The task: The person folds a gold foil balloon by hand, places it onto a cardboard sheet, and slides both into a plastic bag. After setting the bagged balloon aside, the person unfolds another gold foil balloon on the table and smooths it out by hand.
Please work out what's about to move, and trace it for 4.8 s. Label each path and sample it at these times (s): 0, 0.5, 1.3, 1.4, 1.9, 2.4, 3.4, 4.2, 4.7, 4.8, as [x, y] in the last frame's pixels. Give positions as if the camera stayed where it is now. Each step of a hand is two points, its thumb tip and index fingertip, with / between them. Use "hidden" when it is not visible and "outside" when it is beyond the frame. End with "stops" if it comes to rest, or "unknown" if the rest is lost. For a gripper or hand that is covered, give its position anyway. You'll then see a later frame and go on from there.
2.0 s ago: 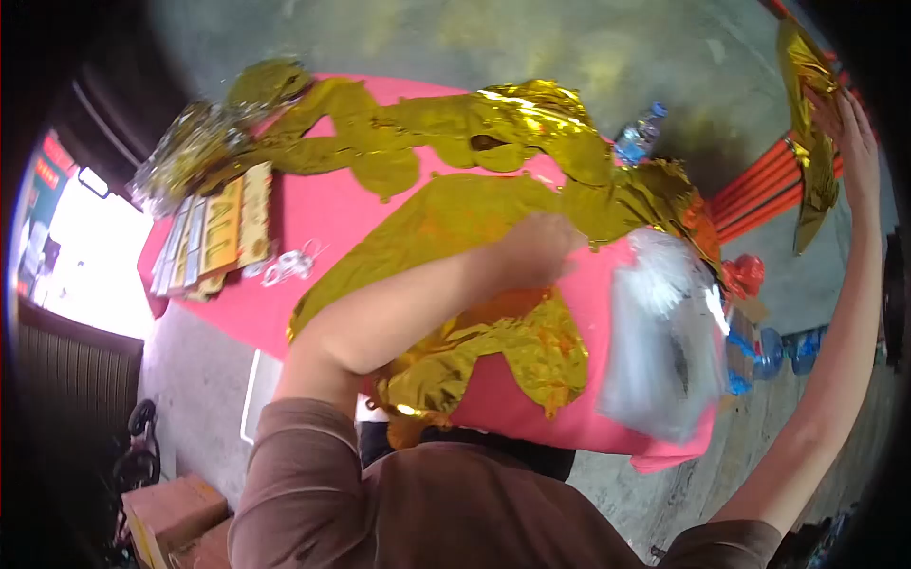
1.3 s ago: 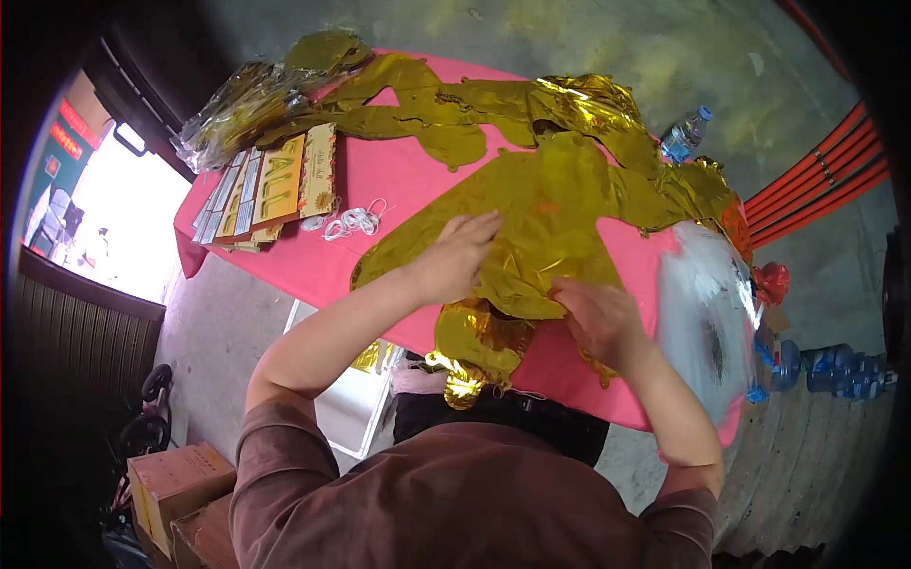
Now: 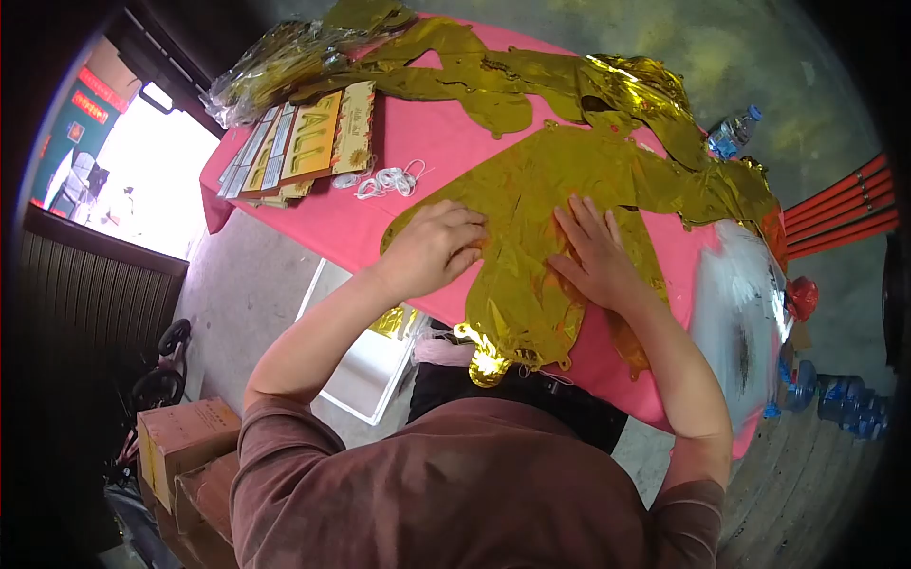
left hand: [473, 247]/[480, 231] [475, 254]/[483, 239] [488, 209]/[500, 196] [501, 173]/[513, 157] [524, 159]/[536, 142] [525, 156]/[537, 140] [503, 244]/[505, 227] [470, 259]/[486, 240] [467, 259]/[482, 242] [473, 250]/[486, 234]
right hand: [555, 260]/[561, 209] [543, 261]/[553, 210] [540, 258]/[553, 206] [539, 258]/[554, 206] [542, 257]/[556, 206] [541, 255]/[554, 204] [537, 257]/[553, 202] [531, 268]/[546, 206] stops

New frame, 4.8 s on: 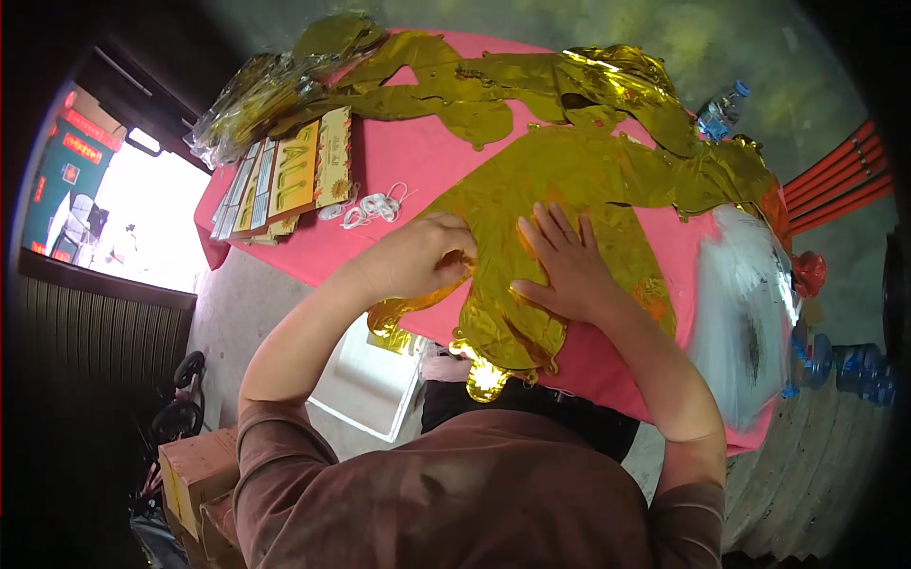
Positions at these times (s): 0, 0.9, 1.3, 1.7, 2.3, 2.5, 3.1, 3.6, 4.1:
large gold foil palm-leaf balloon: [505, 236] [558, 235] [558, 234] [560, 237] [572, 239] [570, 231] [564, 229] stops
left hand: [460, 271]/[472, 254] [583, 185]/[591, 171] [583, 191]/[589, 173] [590, 190]/[597, 176] [595, 198]/[598, 175] [595, 198]/[598, 176] [594, 196]/[598, 180] stops
right hand: [518, 286]/[529, 219] [514, 286]/[528, 217] [515, 288]/[528, 217] [513, 287]/[528, 216] [641, 214]/[652, 200] [632, 158]/[635, 147] [596, 127]/[609, 139] [592, 130]/[612, 139] [592, 136]/[607, 141]

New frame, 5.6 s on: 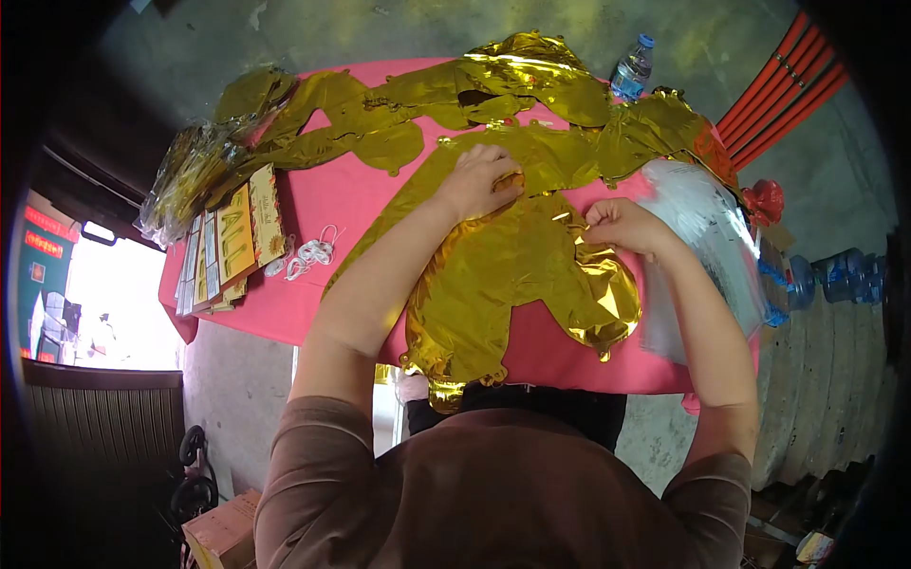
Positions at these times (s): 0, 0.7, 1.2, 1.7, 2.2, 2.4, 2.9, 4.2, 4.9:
large gold foil palm-leaf balloon: [495, 245] [460, 272] [466, 246] [469, 253] [464, 246] [473, 246] [490, 249] [475, 249] [460, 246]
left hand: [516, 193]/[518, 173] [490, 189]/[503, 175] [507, 196]/[518, 163] [499, 189]/[497, 186] [503, 189]/[512, 162] [506, 190]/[508, 169] [512, 192]/[513, 179] [494, 191]/[504, 177] [525, 132]/[531, 114]
right hand: [584, 233]/[586, 231] [450, 245]/[436, 209] [522, 136]/[528, 122] [540, 165]/[549, 126] [537, 130]/[533, 149] [542, 91]/[532, 115] [528, 121]/[525, 116] [491, 190]/[477, 179] [484, 141]/[512, 118]

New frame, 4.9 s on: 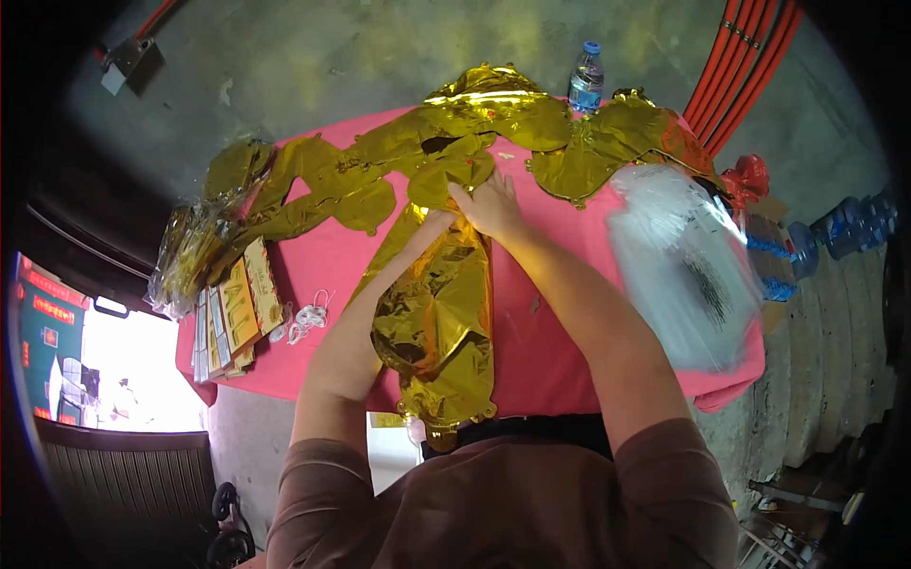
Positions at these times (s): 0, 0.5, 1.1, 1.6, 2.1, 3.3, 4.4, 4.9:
large gold foil palm-leaf balloon: [444, 292] [447, 287] [446, 307] [444, 305] [441, 300] [437, 304] [426, 311] [440, 306]
left hand: [488, 170]/[492, 150] [487, 167]/[487, 136] [460, 222]/[471, 208] [465, 227]/[461, 225] [456, 204]/[458, 181] [457, 216]/[452, 179] [380, 328]/[371, 307] [407, 290]/[404, 276]
right hand: [448, 189]/[472, 159] [416, 186]/[427, 158] [462, 284]/[471, 239] [457, 305]/[467, 254] unknown

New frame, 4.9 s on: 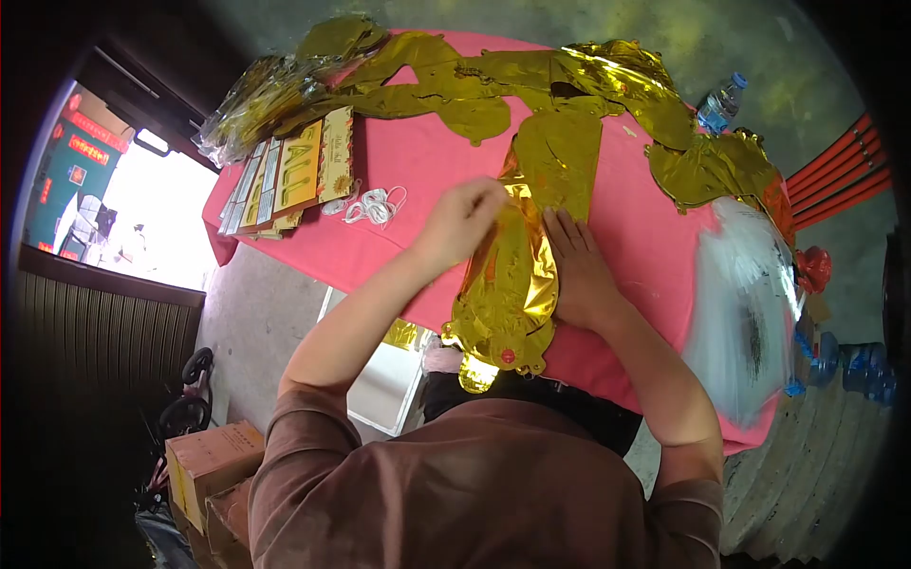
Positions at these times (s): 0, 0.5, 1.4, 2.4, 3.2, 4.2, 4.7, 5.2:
large gold foil palm-leaf balloon: [527, 242] [531, 242] [525, 243] [529, 236] [536, 257] [539, 200] stops
left hand: [504, 212]/[503, 197] [526, 259]/[522, 203] [430, 331]/[462, 283] [484, 252]/[500, 243] [491, 282]/[518, 266] [476, 202]/[480, 196] [506, 290]/[527, 249] [507, 294]/[526, 254]
right hand: [529, 285]/[537, 225] [548, 265]/[544, 220] [531, 294]/[534, 237] [540, 289]/[533, 242] [541, 303]/[531, 276] [575, 231]/[578, 235] [572, 230]/[573, 226] [539, 263]/[545, 220]

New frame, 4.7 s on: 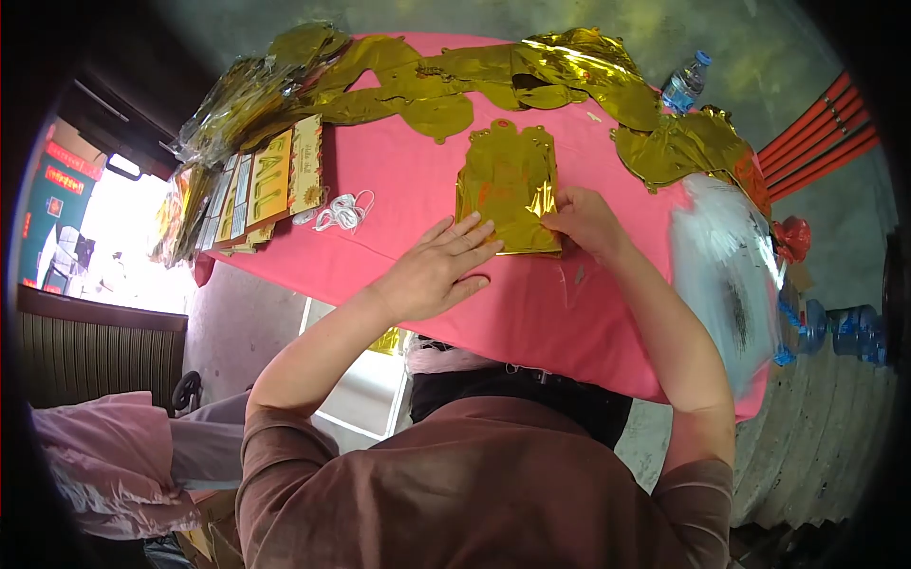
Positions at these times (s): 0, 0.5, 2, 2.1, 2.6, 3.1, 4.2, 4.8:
left hand: [480, 282]/[498, 240] [482, 286]/[498, 245] [471, 210]/[472, 184] [473, 207]/[471, 180] [474, 205]/[474, 174] [466, 186]/[464, 156] [484, 177]/[469, 167] [487, 173]/[480, 164]
right hand: [542, 218]/[543, 214] [512, 253]/[514, 210] unknown

